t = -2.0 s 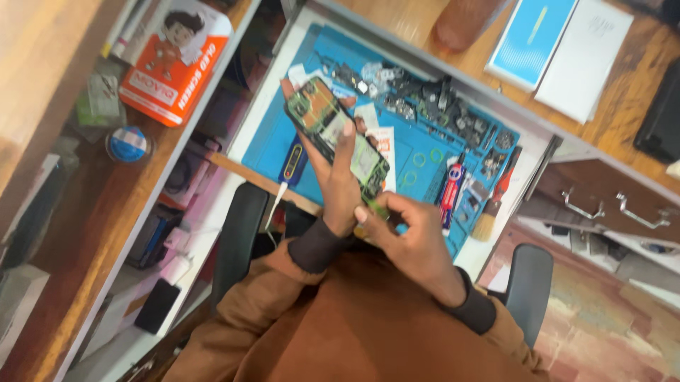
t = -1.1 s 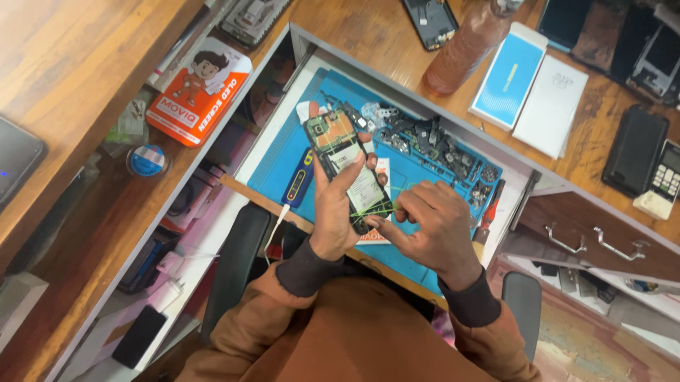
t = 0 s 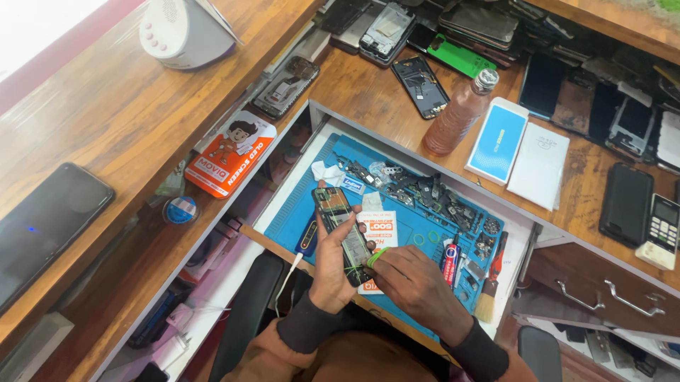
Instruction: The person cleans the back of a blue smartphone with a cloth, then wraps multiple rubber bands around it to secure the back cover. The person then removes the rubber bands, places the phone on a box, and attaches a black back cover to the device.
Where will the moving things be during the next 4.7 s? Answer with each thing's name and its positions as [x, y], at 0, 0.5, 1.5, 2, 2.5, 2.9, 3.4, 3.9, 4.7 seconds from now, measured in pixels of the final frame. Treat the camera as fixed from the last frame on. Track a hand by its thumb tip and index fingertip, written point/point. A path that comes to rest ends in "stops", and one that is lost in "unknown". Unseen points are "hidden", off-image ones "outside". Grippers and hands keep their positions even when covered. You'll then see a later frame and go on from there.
opened smartphone with exposed battery: [344, 236] [358, 244] [365, 247] [359, 235] [360, 223] [373, 221] [375, 219] [376, 227] [361, 227]
bunch of green rubber bands: [375, 258] [383, 257] [386, 269] [391, 292] [413, 244] [400, 216] [397, 203] [392, 214] hidden
left hand: [352, 217]/[328, 186] [366, 226]/[347, 196] [376, 244]/[355, 199] [370, 233]/[338, 189] [356, 205]/[342, 175] [371, 206]/[359, 170] [382, 223]/[373, 184] [384, 235]/[384, 199] [356, 204]/[348, 176]
right hand: [374, 278]/[373, 265] [379, 276]/[381, 263] [384, 294]/[391, 282] [375, 295]/[397, 300] [402, 258]/[403, 245] [390, 223]/[396, 214] [383, 212]/[390, 201] [403, 215]/[397, 221] [397, 229]/[392, 238]

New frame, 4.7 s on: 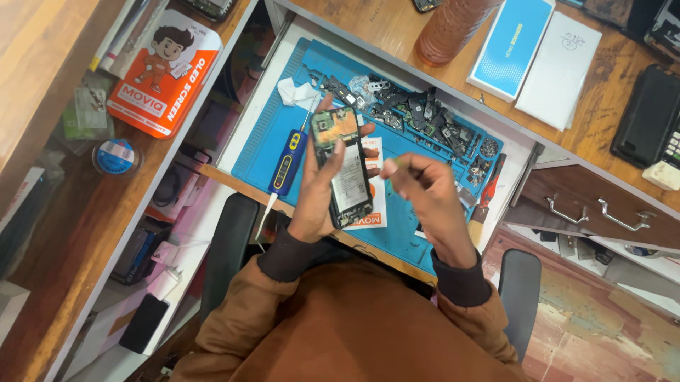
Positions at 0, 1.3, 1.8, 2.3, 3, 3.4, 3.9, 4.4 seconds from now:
opened smartphone with exposed battery: [343, 167] [357, 182] [344, 180] [311, 169] [339, 190] stops
bunch of green rubber bands: hidden [381, 175] [371, 227] [409, 196] [411, 140] [416, 140] [412, 151] [407, 148]
left hand: [336, 140]/[325, 98] [376, 204]/[378, 137] [341, 188]/[345, 119] [296, 142]/[282, 108] [338, 164]/[329, 134] [342, 166]/[332, 136] stops
right hand: [389, 167]/[382, 176] [389, 192]/[384, 190] [363, 236]/[373, 249] [412, 203]/[394, 202] [415, 151]/[406, 144] [421, 153]/[411, 142] [415, 155]/[416, 151] [412, 148]/[412, 141]

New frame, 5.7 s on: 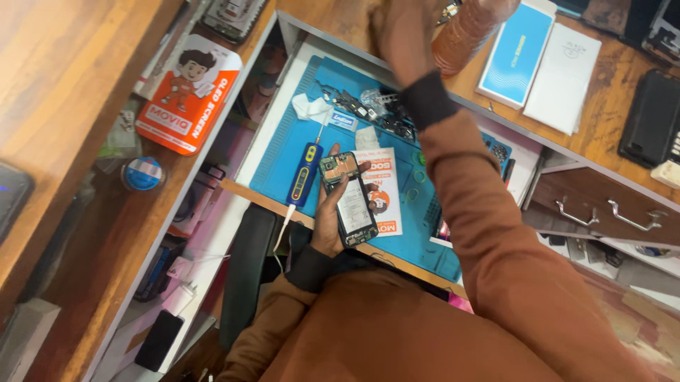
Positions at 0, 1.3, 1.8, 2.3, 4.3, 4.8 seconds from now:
opened smartphone with exposed battery: [350, 198] [352, 190] [350, 191] [349, 191] [363, 191] [362, 191]
black phone housing frame: hidden [365, 22] [372, 42] [372, 41] hidden [374, 43]
left hand: [343, 177]/[337, 146] [348, 172]/[349, 141] [344, 169]/[350, 143] [342, 168]/[349, 144] [369, 170]/[367, 160] [368, 170]/[366, 158]
right hand: [377, 11]/outside [355, 28]/[377, 21] [361, 29]/[376, 16] [363, 32]/[380, 18] unknown

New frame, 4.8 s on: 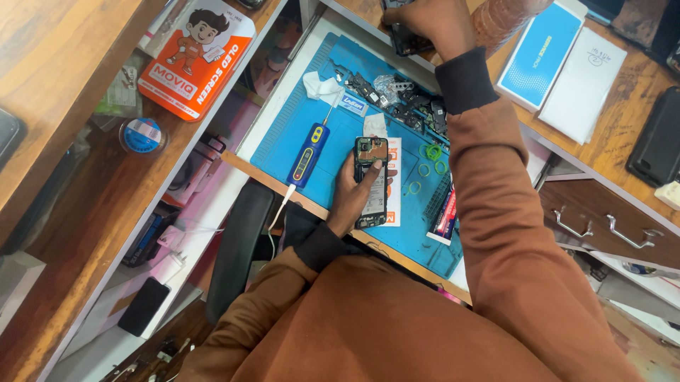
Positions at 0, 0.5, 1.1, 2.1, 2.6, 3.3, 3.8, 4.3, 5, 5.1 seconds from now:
opened smartphone with exposed battery: [371, 183] [370, 182] [369, 183] [368, 182] [370, 186] [371, 184] [366, 179] [380, 169] [387, 186] [387, 187]
black phone housing frame: [405, 30] [406, 26] hidden hidden hidden [452, 64] [430, 143] [397, 183] [412, 170] [412, 171]
left hand: [380, 162]/[379, 150] [379, 161]/[378, 150] [378, 163]/[376, 151] [376, 163]/[370, 149] [376, 167]/[362, 142] [376, 163]/[368, 142] [355, 150]/[364, 128] [358, 141]/[379, 114] [368, 146]/[383, 123] [371, 147]/[384, 124]

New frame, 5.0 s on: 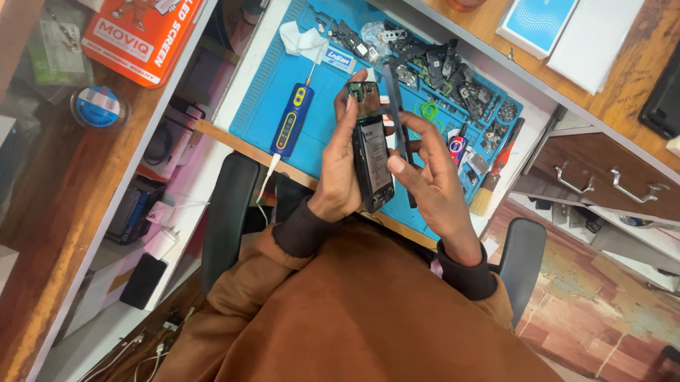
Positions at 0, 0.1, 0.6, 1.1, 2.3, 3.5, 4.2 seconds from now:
left hand: [346, 102]/[364, 72] [349, 103]/[365, 74] [353, 102]/[369, 74] [346, 108]/[375, 86] [342, 106]/[388, 91] [343, 106]/[390, 95] [337, 110]/[383, 93]
right hand: [392, 162]/[398, 120] [392, 160]/[395, 119] [383, 166]/[398, 121] [372, 172]/[394, 116] [365, 179]/[384, 123] [363, 180]/[380, 127] [358, 183]/[378, 130]

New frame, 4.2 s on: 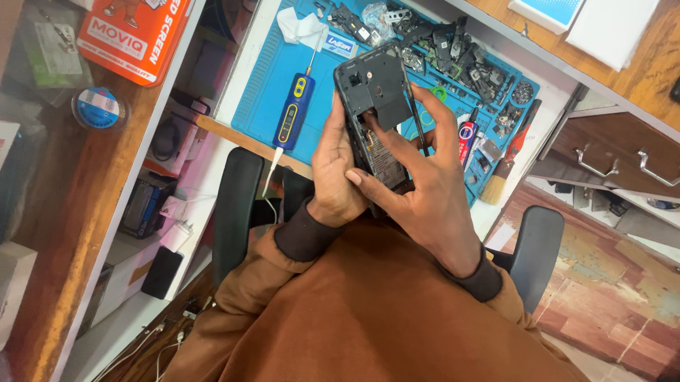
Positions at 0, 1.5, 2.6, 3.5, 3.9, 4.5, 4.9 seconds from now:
left hand: [329, 103]/[377, 82] [334, 107]/[382, 89] [334, 103]/[383, 83] [336, 108]/[386, 94] [348, 124]/[364, 88] [327, 108]/[380, 94] [343, 123]/[363, 93]
right hand: [352, 178]/[371, 122] [357, 179]/[380, 116] [360, 183]/[381, 120] [367, 186]/[382, 129] [362, 180]/[375, 139] [360, 179]/[396, 119] [359, 180]/[378, 126]

